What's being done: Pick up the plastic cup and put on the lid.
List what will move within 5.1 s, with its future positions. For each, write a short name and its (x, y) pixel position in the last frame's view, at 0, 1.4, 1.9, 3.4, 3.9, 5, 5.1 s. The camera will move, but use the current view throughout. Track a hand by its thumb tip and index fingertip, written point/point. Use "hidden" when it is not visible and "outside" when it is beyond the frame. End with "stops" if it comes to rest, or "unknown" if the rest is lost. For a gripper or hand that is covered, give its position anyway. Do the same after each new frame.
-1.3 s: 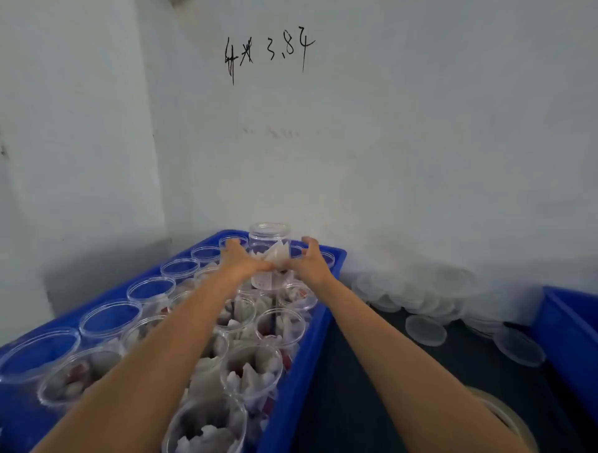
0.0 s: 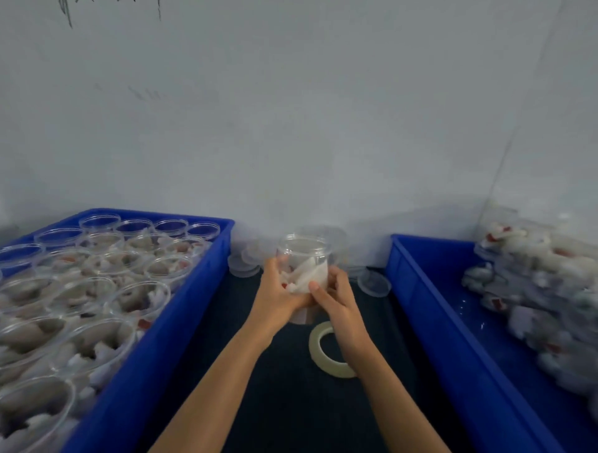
clear plastic cup with tea bags: (304, 276) (279, 311) (278, 311) (292, 323) (285, 323) (278, 321) (286, 321)
translucent round plastic lid: hidden (305, 278) (318, 281) (324, 308) (317, 315) (307, 313) (319, 317)
left hand: (323, 291)/(292, 254) (293, 322)/(259, 284) (290, 324)/(263, 287) (302, 339)/(276, 286) (285, 329)/(271, 288) (271, 311)/(274, 297) (282, 321)/(273, 294)
right hand: (310, 286)/(315, 266) (301, 289)/(303, 288) (312, 284)/(317, 288) (314, 295)/(317, 272) (312, 302)/(319, 276) (306, 311)/(306, 282) (312, 309)/(308, 297)

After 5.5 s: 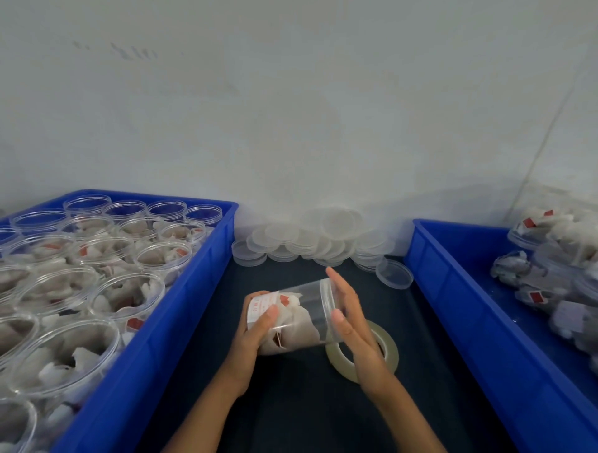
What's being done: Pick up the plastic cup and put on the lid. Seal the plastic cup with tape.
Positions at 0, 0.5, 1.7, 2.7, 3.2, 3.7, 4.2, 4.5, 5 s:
clear plastic cup with tea bags: (292, 319) (293, 325) (265, 305) (264, 306) (264, 306) (264, 306) (265, 307) (309, 313) (301, 326)
translucent round plastic lid: (331, 310) (330, 316) (262, 278) (263, 279) (263, 279) (263, 279) (264, 279) (311, 281) (301, 283)
roll of clear yellowish tape: (363, 351) (363, 351) (362, 349) (348, 344) (361, 339) (367, 333) (371, 310) (366, 298) (342, 292)
left hand: (277, 311)/(279, 296) (280, 312)/(289, 306) (289, 327)/(249, 303) (316, 340)/(319, 341) (303, 326)/(310, 331) (320, 331)/(326, 313) (292, 318)/(247, 268) (311, 320)/(267, 265) (307, 306)/(284, 262)
right hand: (329, 308)/(329, 269) (317, 311)/(322, 275) (330, 376)/(341, 338) (323, 355)/(331, 356) (327, 341)/(350, 362) (345, 336)/(343, 354) (339, 319)/(342, 332) (328, 297)/(335, 313) (324, 290)/(335, 316)

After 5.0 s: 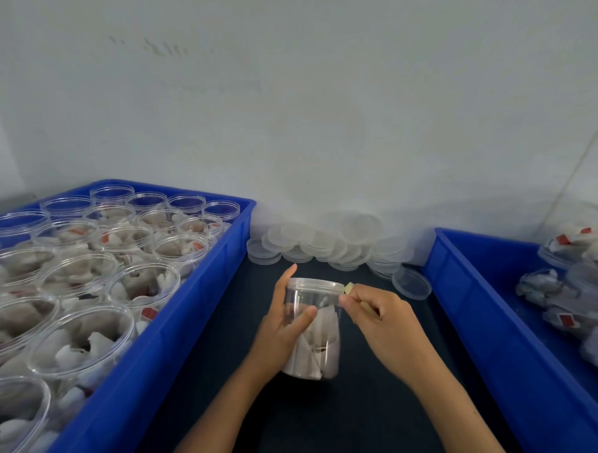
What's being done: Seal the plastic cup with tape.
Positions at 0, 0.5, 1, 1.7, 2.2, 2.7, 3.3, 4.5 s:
clear plastic cup with tea bags: (313, 330) (309, 333) (310, 339) (317, 342) (313, 339) (313, 340) (316, 342) (308, 345)
translucent round plastic lid: (316, 286) (316, 287) (315, 291) (320, 293) (315, 291) (313, 292) (314, 292) (303, 295)
roll of clear yellowish tape: (360, 299) (361, 303) (359, 304) (362, 302) (361, 303) (359, 303) (353, 303) (348, 304)
left hand: (321, 310)/(300, 263) (313, 313)/(309, 299) (310, 293)/(317, 297) (307, 292)/(306, 299) (307, 293)/(317, 281) (313, 296)/(314, 295) (309, 295)/(306, 297) (312, 296)/(303, 293)
right hand: (340, 295)/(350, 323) (334, 289)/(345, 320) (331, 291)/(338, 318) (339, 289)/(353, 317) (336, 292)/(349, 320) (333, 291)/(343, 319) (327, 287)/(335, 312) (323, 289)/(332, 313)

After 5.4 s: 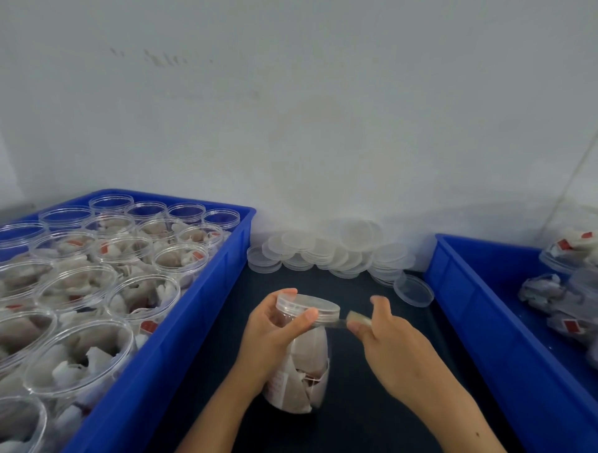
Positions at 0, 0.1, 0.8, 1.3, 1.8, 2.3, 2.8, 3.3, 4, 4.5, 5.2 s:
clear plastic cup with tea bags: (301, 357) (301, 358) (302, 352) (301, 352) (295, 352) (297, 360) (306, 357) (299, 357) (296, 358) (305, 368) (314, 355)
translucent round plastic lid: (308, 306) (311, 308) (308, 303) (301, 303) (299, 304) (306, 311) (316, 310) (302, 306) (303, 309) (312, 317) (326, 309)
roll of clear yellowish tape: (366, 324) (387, 323) (356, 318) (346, 322) (352, 322) (353, 325) (353, 329) (352, 332) (385, 331) (369, 328) (366, 340)
left hand: (319, 318)/(303, 290) (320, 320)/(305, 291) (305, 301)/(294, 300) (319, 304)/(290, 278) (320, 318)/(291, 285) (318, 324)/(303, 294) (312, 304)/(302, 308) (331, 321)/(286, 283) (323, 334)/(297, 291) (322, 343)/(313, 301) (310, 306)/(314, 296)
right hand: (349, 314)/(361, 302) (349, 316)/(362, 333) (335, 312)/(318, 290) (322, 310)/(311, 287) (337, 314)/(352, 322) (342, 312)/(339, 286) (342, 335)/(342, 318) (336, 329)/(343, 316) (359, 323)/(374, 345) (354, 324)/(369, 341) (349, 328)/(344, 295)

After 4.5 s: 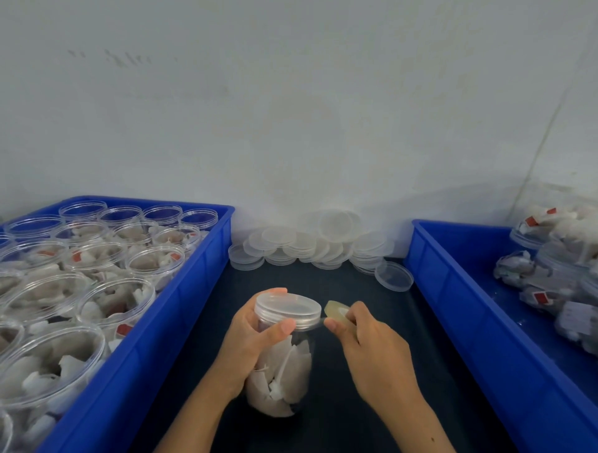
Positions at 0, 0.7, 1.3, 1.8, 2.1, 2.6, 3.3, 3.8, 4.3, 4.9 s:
clear plastic cup with tea bags: (283, 358) (292, 344) (280, 346) (279, 349) (285, 351) (286, 352) (288, 347) (281, 346) (286, 352) (291, 350)
translucent round plastic lid: (288, 307) (302, 299) (285, 300) (288, 304) (293, 306) (295, 307) (292, 302) (288, 301) (292, 306) (296, 306)
roll of clear yellowish tape: (344, 314) (342, 325) (336, 324) (355, 314) (338, 319) (336, 319) (336, 318) (336, 317) (339, 315) (346, 325)
left hand: (297, 331)/(290, 292) (284, 297)/(290, 287) (302, 319)/(280, 285) (298, 328)/(288, 290) (300, 331)/(292, 292) (302, 330)/(279, 288) (320, 321)/(280, 281) (313, 325)/(276, 282) (302, 330)/(285, 292) (303, 330)/(287, 299)
right hand: (329, 310)/(346, 327) (325, 315)/(319, 284) (321, 314)/(324, 308) (331, 313)/(327, 275) (326, 317)/(315, 284) (326, 315)/(318, 281) (323, 319)/(320, 281) (320, 320)/(336, 347) (326, 319)/(321, 290) (325, 322)/(316, 292)

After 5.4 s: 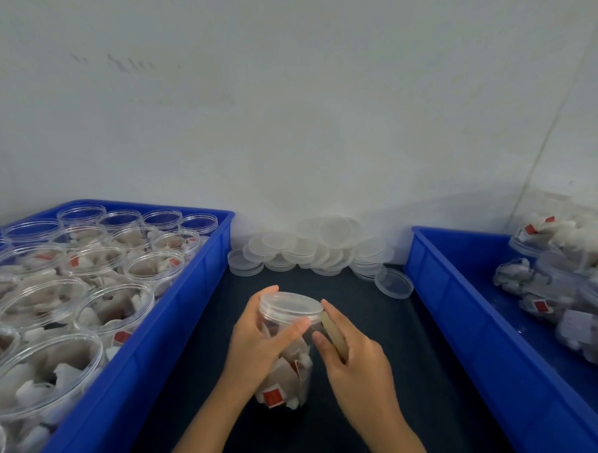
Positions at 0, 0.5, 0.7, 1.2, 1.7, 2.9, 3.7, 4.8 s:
clear plastic cup with tea bags: (286, 353) (272, 350) (273, 351) (278, 360) (291, 349) (282, 362) (290, 347) (291, 348)
translucent round plastic lid: (292, 305) (272, 302) (274, 303) (285, 316) (295, 310) (285, 326) (292, 314) (295, 315)
roll of clear yellowish tape: (335, 336) (342, 329) (334, 333) (346, 323) hidden (355, 327) hidden (360, 323)
left hand: (310, 321)/(283, 286) (278, 315)/(275, 292) (279, 324)/(277, 291) (294, 340)/(287, 297) (285, 325)/(277, 291) (304, 359)/(286, 301) (327, 346)/(284, 270) (330, 338)/(295, 283)
right hand: (312, 333)/(319, 293) (309, 341)/(297, 323) (311, 338)/(305, 334) (325, 326)/(315, 293) (327, 324)/(315, 297) (317, 339)/(303, 301) (322, 336)/(309, 296) (322, 320)/(330, 331)

